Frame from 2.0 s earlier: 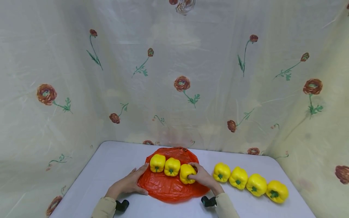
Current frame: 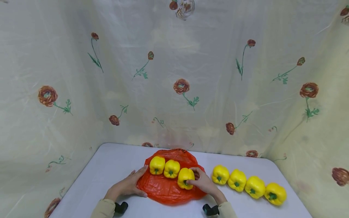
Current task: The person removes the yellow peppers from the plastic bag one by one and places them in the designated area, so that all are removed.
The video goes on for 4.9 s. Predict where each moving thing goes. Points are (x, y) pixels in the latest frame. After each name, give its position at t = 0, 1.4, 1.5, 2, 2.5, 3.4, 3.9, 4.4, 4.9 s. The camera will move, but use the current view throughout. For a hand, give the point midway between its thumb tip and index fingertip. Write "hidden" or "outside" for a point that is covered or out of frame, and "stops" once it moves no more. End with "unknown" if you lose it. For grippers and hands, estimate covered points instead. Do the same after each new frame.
yellow bell pepper: (186, 178) (200, 176) (202, 176) (210, 178) (216, 184) (215, 195) (216, 195) (218, 197) (220, 195)
right hand: (190, 171) (203, 167) (205, 167) (213, 169) (217, 175) (216, 185) (216, 185) (215, 186) (215, 178)

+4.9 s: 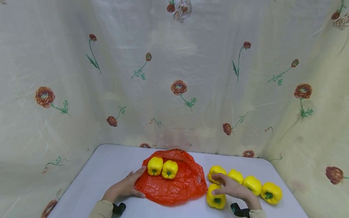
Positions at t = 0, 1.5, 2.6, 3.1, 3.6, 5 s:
right hand: (212, 178) (207, 160) (186, 154) (181, 156) (177, 158) (175, 164)

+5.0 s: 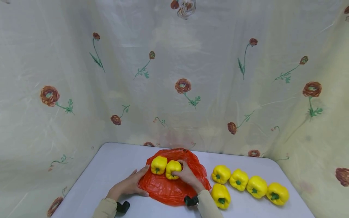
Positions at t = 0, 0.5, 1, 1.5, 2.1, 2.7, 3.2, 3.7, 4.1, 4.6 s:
yellow bell pepper: (173, 170) (173, 169) (172, 168) (173, 167) (176, 171) (186, 182) (198, 189) (216, 194) (230, 194) (244, 194)
right hand: (178, 163) (178, 162) (177, 161) (178, 160) (181, 163) (189, 172) (200, 180) (216, 183) (231, 184) (244, 185)

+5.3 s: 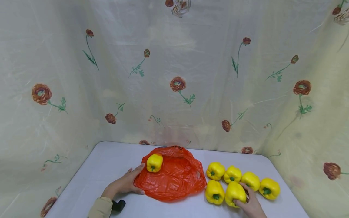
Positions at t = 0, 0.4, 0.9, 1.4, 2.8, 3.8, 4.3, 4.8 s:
right hand: (235, 185) (233, 186) (234, 188) (235, 185) (226, 166) (197, 158) (182, 158) (173, 156)

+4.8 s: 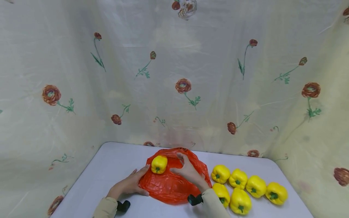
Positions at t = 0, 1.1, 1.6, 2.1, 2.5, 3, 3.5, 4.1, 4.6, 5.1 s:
yellow bell pepper: (159, 164) (159, 164) (158, 166) (158, 166) (159, 167) (161, 167) (163, 168) (169, 174) (177, 180) (187, 186)
right hand: (177, 157) (167, 157) (166, 159) (166, 161) (167, 161) (168, 160) (169, 161) (176, 166) (182, 171) (191, 177)

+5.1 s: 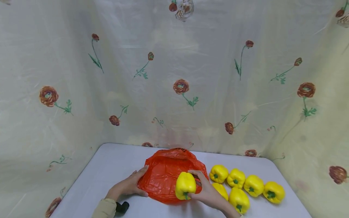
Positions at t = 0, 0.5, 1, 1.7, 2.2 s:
yellow bell pepper: (185, 186) (201, 190) (217, 193) (251, 199) (260, 203)
right hand: (190, 177) (204, 180) (219, 183) (252, 190) (262, 193)

